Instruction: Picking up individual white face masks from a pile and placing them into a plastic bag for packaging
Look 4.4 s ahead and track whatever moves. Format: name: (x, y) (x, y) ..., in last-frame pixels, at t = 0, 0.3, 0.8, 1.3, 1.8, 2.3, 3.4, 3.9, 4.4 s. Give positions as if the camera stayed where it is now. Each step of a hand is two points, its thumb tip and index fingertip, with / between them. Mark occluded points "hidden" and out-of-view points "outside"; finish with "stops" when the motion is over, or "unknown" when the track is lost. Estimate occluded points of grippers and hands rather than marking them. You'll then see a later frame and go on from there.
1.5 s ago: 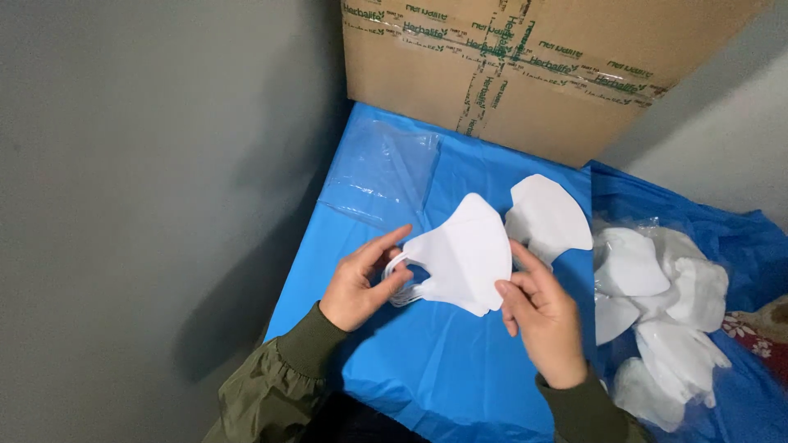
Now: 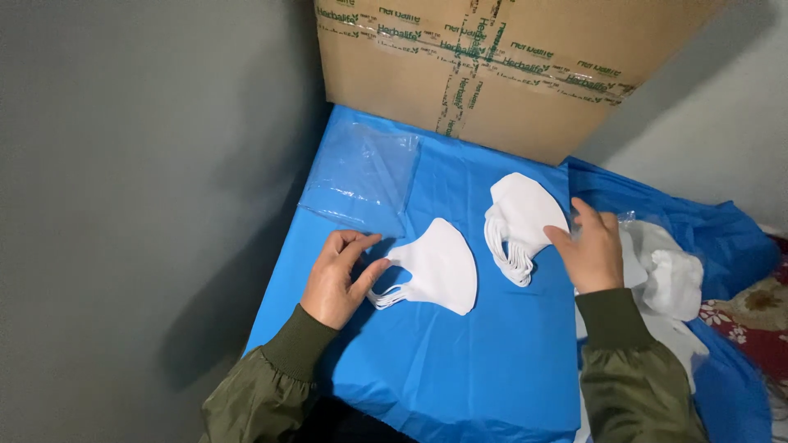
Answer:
white face mask: (529, 212) (529, 210) (533, 212) (447, 256) (439, 264) (438, 265) (439, 265) hidden hidden
white face mask: hidden hidden hidden (530, 213) (530, 213) (530, 213) (531, 210) (454, 251) (437, 262)
left hand: (387, 263)/(379, 239) (384, 258)/(377, 240) (384, 256)/(378, 239) (389, 270)/(390, 232) (385, 274)/(386, 244) (380, 272)/(385, 246) (389, 268)/(382, 245) (397, 292)/(386, 226) (381, 268)/(385, 246)
right hand: (548, 231)/(577, 203) (542, 226)/(568, 207) (562, 220)/(570, 215) (481, 286)/(488, 245) (470, 289)/(470, 257) (469, 292)/(463, 266) (551, 223)/(561, 211) (493, 281)/(494, 242) (471, 278)/(470, 248)

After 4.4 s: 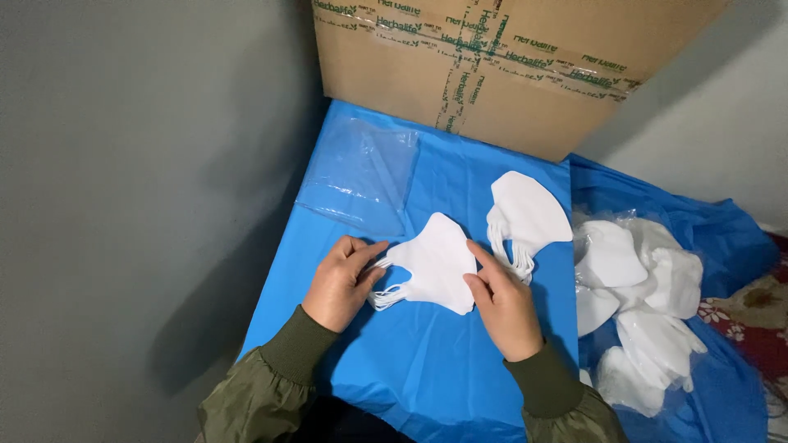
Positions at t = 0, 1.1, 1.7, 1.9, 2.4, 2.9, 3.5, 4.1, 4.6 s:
white face mask: (531, 210) (531, 210) (532, 204) (531, 206) (526, 209) (453, 243) (435, 262) stops
left hand: (380, 267)/(385, 244) (377, 251)/(374, 232) (377, 250)/(374, 232) (377, 251)/(375, 234) (379, 253)/(376, 235) (396, 303)/(372, 214) (380, 266)/(384, 242) (378, 268)/(384, 248) (390, 269)/(379, 242)
right hand: (471, 277)/(471, 246) (561, 233)/(567, 215) (543, 234)/(568, 209) (546, 234)/(572, 205) (550, 229)/(561, 208) (497, 281)/(502, 244) (468, 285)/(471, 250) (468, 288)/(461, 261) (541, 232)/(562, 204)

